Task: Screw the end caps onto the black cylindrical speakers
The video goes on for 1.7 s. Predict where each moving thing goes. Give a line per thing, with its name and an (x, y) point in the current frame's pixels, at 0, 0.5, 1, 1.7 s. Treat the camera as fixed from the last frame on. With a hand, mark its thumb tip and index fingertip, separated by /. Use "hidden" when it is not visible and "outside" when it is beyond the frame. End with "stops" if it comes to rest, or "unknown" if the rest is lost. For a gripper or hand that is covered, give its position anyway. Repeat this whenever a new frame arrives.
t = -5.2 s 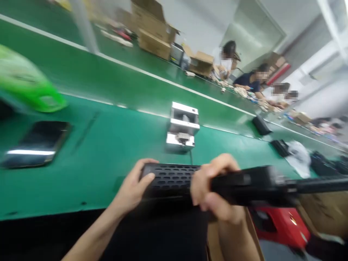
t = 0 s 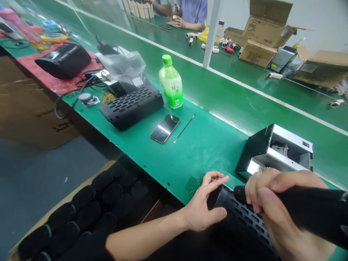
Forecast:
black electric screwdriver: (302, 207) (300, 206) (326, 206) outside
black cylindrical speaker: (247, 226) (248, 226) (258, 230) (258, 232)
left hand: (228, 220)/(229, 178) (231, 222)/(230, 179) (229, 213)/(230, 180) (227, 215)/(229, 186)
right hand: (259, 204)/(280, 188) (251, 184)/(264, 192) unknown

